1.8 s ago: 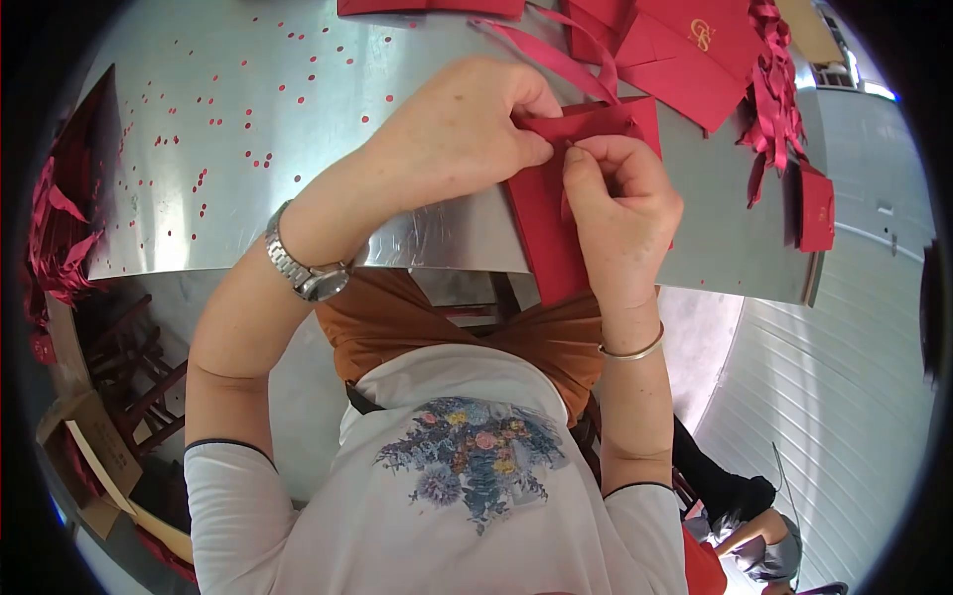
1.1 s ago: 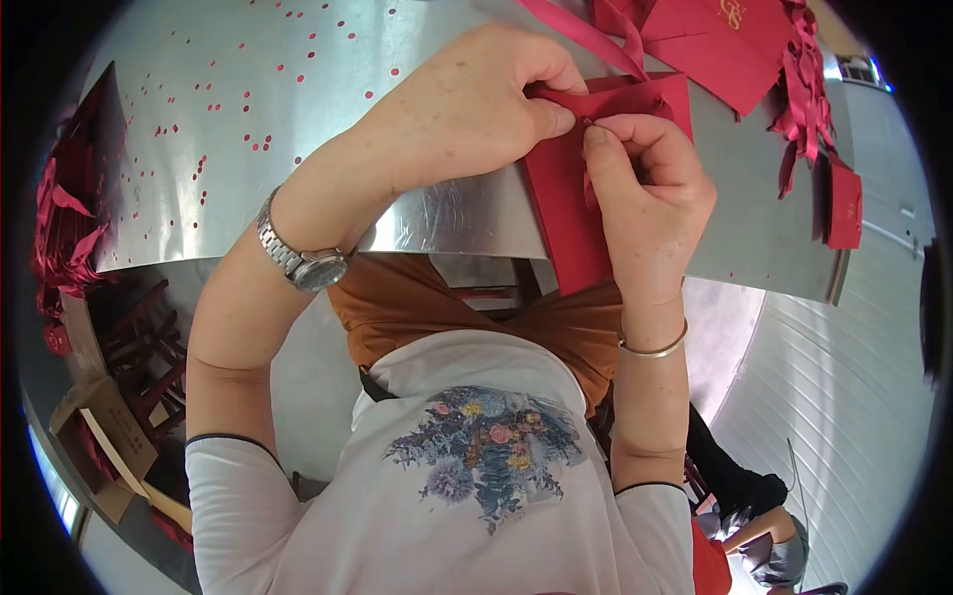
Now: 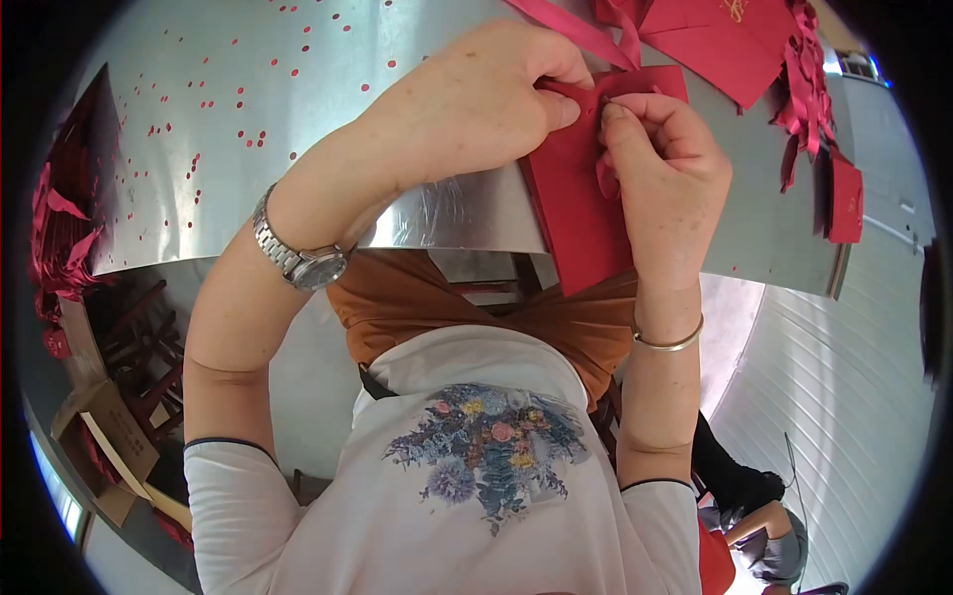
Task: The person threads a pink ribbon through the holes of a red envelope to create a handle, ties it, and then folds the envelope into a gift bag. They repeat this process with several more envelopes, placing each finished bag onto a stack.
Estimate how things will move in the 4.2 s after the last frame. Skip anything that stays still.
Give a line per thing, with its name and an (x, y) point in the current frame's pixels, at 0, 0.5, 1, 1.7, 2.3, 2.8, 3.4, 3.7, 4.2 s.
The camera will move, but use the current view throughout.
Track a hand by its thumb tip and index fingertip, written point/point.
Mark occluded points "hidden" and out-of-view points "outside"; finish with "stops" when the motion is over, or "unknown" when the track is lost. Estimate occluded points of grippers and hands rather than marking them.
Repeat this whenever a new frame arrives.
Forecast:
red paper gift bag with gold logo: (593, 181) (588, 181) (577, 190) (628, 180) (675, 144) (633, 137) (631, 136) (633, 137) (661, 145)
pink satin ribbon: (581, 33) (588, 34) (583, 29) outside (652, 7) (611, 11) outside (559, 11) (632, 7)
left hand: (566, 106)/(573, 95) (562, 101)/(572, 95) (560, 101)/(576, 93) (587, 69)/(593, 74) (542, 90)/(555, 85) (501, 73)/(503, 70) (488, 5)/outside outside outside
right hand: (610, 110)/(610, 112) (595, 127)/(604, 123) (605, 116)/(609, 123) (600, 114)/(626, 99) (614, 179)/(649, 107) (609, 223)/(688, 153) (603, 227)/(675, 153) stops

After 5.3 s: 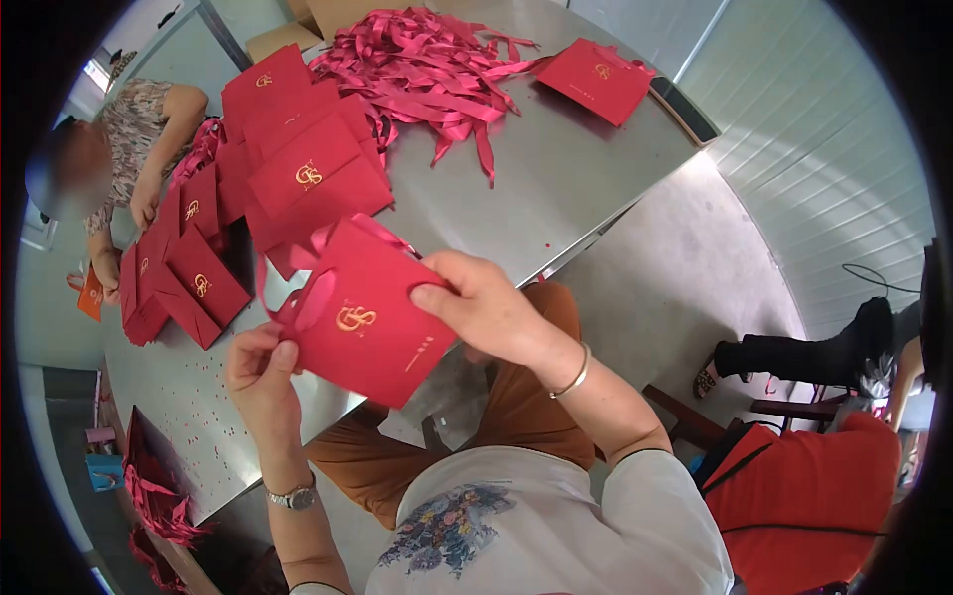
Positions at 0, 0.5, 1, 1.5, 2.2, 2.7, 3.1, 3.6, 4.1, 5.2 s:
red paper gift bag with gold logo: (366, 312) (587, 83) stops
pink satin ribbon: (314, 300) (611, 48) (583, 56) (551, 58) (551, 58) (551, 58) hidden hidden hidden hidden
red paper gift bag with gold logo: (316, 189) (316, 189) (316, 189) (314, 192) (322, 304) (338, 327) (330, 351) (311, 371) (320, 373) (314, 383)
pink satin ribbon: hidden hidden hidden hidden (440, 136) (431, 167) (363, 253) (331, 276) (335, 260) (321, 280)
left hand: (287, 345)/(271, 342) (320, 329)/(324, 324) (332, 339)/(331, 332) (335, 345)/(332, 338) (302, 286)/(288, 262) (308, 298)/(297, 278) (303, 319)/(295, 296) (290, 332)/(290, 316) (292, 331)/(292, 313) (274, 335)/(281, 329)
right hand: (416, 299)/(418, 289) (603, 101)/(615, 101) (575, 123)/(601, 98) (338, 195)/(364, 133) (459, 159)/(438, 143) (452, 225)/(447, 223) (316, 307)/(314, 301) (301, 320)/(298, 314) (303, 312)/(299, 294) (289, 347)/(285, 319)

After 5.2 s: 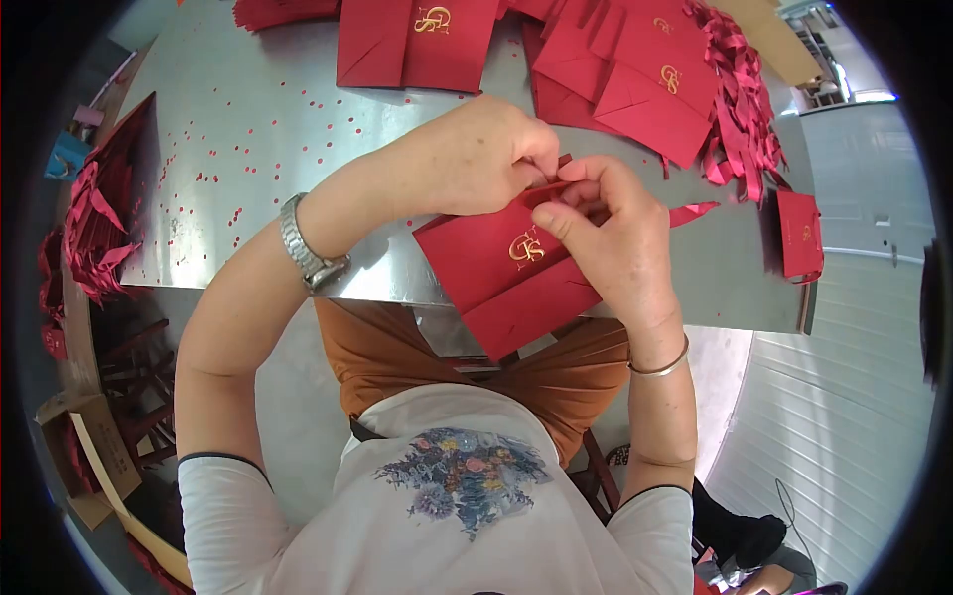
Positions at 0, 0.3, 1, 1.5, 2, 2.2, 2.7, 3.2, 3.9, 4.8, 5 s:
red paper gift bag with gold logo: (524, 265) (534, 265) (530, 245) (528, 231) (506, 261) (506, 265) stops
pink satin ribbon: (682, 216) (570, 202) (608, 216) (632, 220) (530, 159) (519, 163) (566, 194) (554, 189) (555, 173) (548, 190) (546, 188)
left hand: (531, 175)/(540, 175) (455, 114)/(456, 113) (479, 199)/(463, 185) (465, 181)/(447, 168) (472, 217)/(477, 196) (478, 237)/(485, 210) (475, 222)/(483, 213) (464, 227)/(480, 211) (465, 216)/(474, 196) (463, 223)/(474, 212) (465, 223)/(473, 214)
right hand: (543, 206)/(567, 177) (556, 223)/(582, 186) (629, 266)/(647, 222) (697, 358)/(716, 296) (501, 234)/(514, 209) (514, 217)/(523, 205) (511, 232)/(515, 234) (504, 223)/(510, 226) (497, 213)/(513, 220) (498, 235)/(502, 237) (497, 233)/(501, 237)

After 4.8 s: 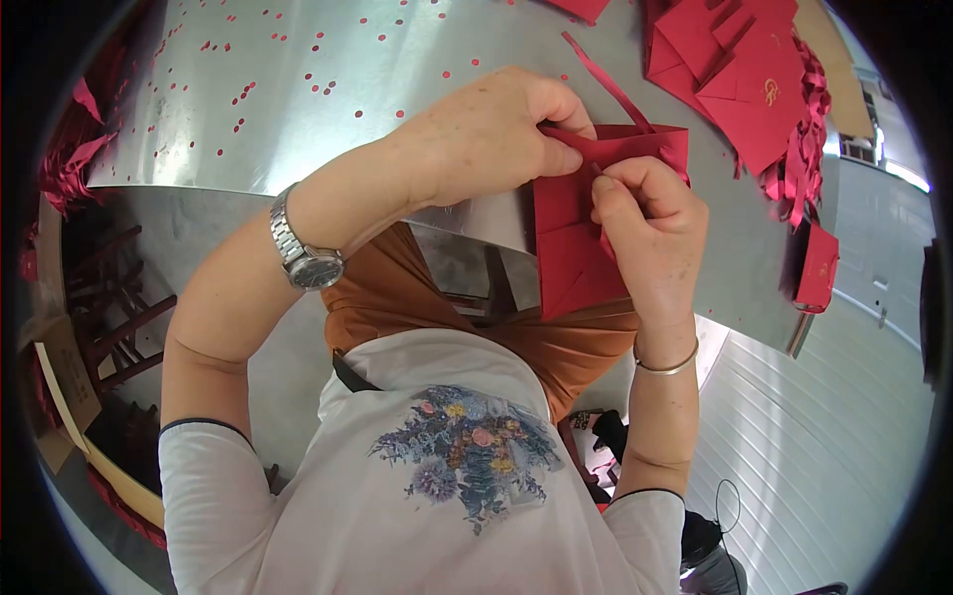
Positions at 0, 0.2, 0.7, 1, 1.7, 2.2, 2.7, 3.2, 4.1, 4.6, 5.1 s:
red paper gift bag with gold logo: (590, 223) (590, 223) (588, 232) (597, 228) (592, 230) (604, 207) (613, 222) (642, 163) (626, 164) (612, 156) (599, 183)
pink satin ribbon: (670, 156) (669, 153) (630, 102) (621, 92) (616, 83) (689, 120) (705, 155) (606, 71) (593, 117) (550, 110) (548, 144)
left hand: (561, 157)/(571, 149) (563, 158)/(570, 150) (567, 155)/(575, 138) (562, 155)/(570, 137) (562, 153)/(560, 140) (591, 143)/(595, 150) (588, 168)/(598, 165) (548, 121)/(564, 121) (540, 21)/(577, 4) (544, 17)/(544, 17) (484, 49)/(521, 13)
right hand: (597, 185)/(600, 187) (597, 182)/(600, 187) (602, 164)/(607, 166) (600, 154)/(614, 159) (600, 150)/(608, 154) (609, 168)/(626, 134) (616, 197)/(650, 171) (636, 241)/(664, 200) (602, 240)/(667, 189) (604, 238)/(658, 189) (580, 292)/(618, 234)

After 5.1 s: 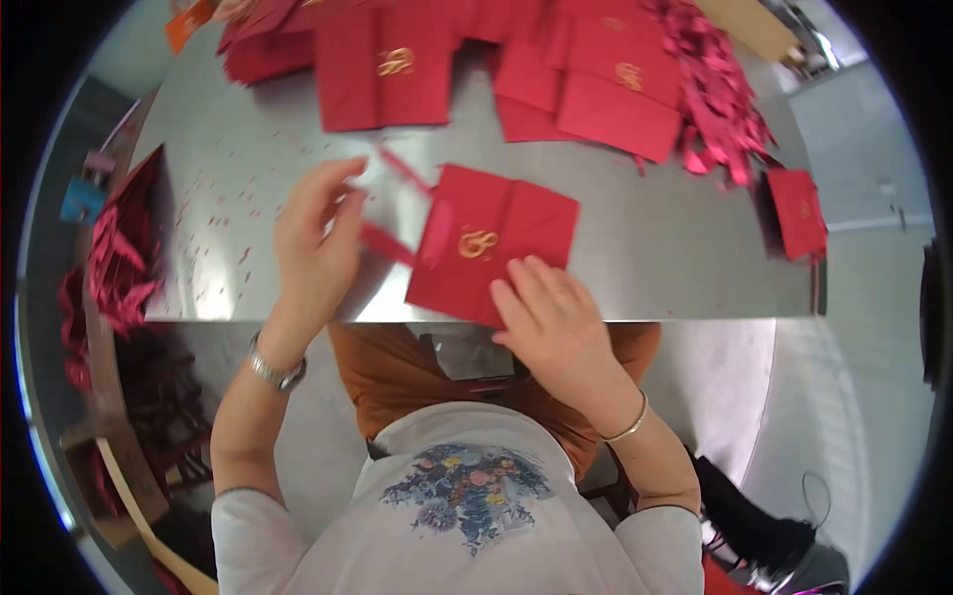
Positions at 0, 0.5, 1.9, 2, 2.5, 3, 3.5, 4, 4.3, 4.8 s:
red paper gift bag with gold logo: (493, 247) (525, 224) (519, 258) (512, 266) (505, 272) (505, 281) (499, 278) (501, 294) stops
pink satin ribbon: (438, 235) (501, 113) (505, 126) (504, 134) (488, 138) (485, 139) (478, 134) (480, 129) (479, 159) (473, 168)
pink satin ribbon: hidden hidden (664, 271) (570, 212) (530, 210) (522, 209) (522, 188) (529, 205) (517, 232) (517, 233)
left hand: (352, 199)/(360, 166) (452, 243)/(448, 234) (518, 197)/(518, 178) (518, 207)/(519, 193) (503, 210)/(510, 200) (496, 211)/(506, 195) (495, 191)/(511, 184) (504, 203)/(520, 203) (445, 153)/(448, 150) (435, 265)/(431, 249)
right hand: (506, 338)/(503, 281) (629, 192)/(623, 188) (671, 193)/(664, 168) (571, 219)/(568, 205) (532, 218)/(538, 213) (523, 205)/(529, 207) (512, 210)/(534, 185) (513, 230)/(540, 196) (511, 249)/(530, 193) (518, 247)/(521, 199)

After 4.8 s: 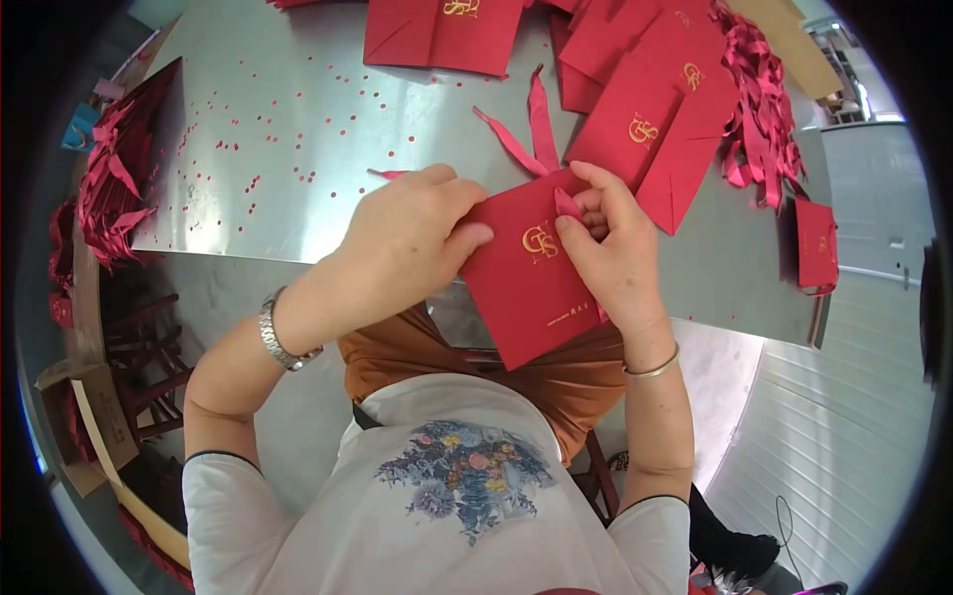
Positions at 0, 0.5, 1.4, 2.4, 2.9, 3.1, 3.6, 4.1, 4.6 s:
red paper gift bag with gold logo: (539, 271) (533, 216) (530, 205) (518, 224) (503, 231) (490, 238) (487, 235) (551, 220) (579, 227)
pink satin ribbon: (541, 126) (557, 90) (552, 85) (551, 97) (530, 99) (514, 103) (505, 101) (577, 105) hidden
pink satin ribbon: (566, 205) (586, 210) (576, 213) (571, 166) (561, 167) (545, 170) (546, 160) (578, 143) (600, 141)
left hand: (478, 223)/(474, 205) (472, 155)/(472, 140) (474, 143)/(471, 126) (478, 160)/(472, 146) (460, 195)/(462, 177) (450, 203)/(452, 187) (453, 196)/(455, 183) (528, 187)/(539, 163) (561, 170)/(579, 156)
right hand: (564, 220)/(577, 171) (602, 287)/(617, 227) (538, 356)/(530, 340) (529, 198)/(529, 183) (517, 194)/(521, 184) (496, 194)/(498, 187) (493, 183)/(498, 177) (586, 149)/(596, 145) (605, 150)/(618, 148)

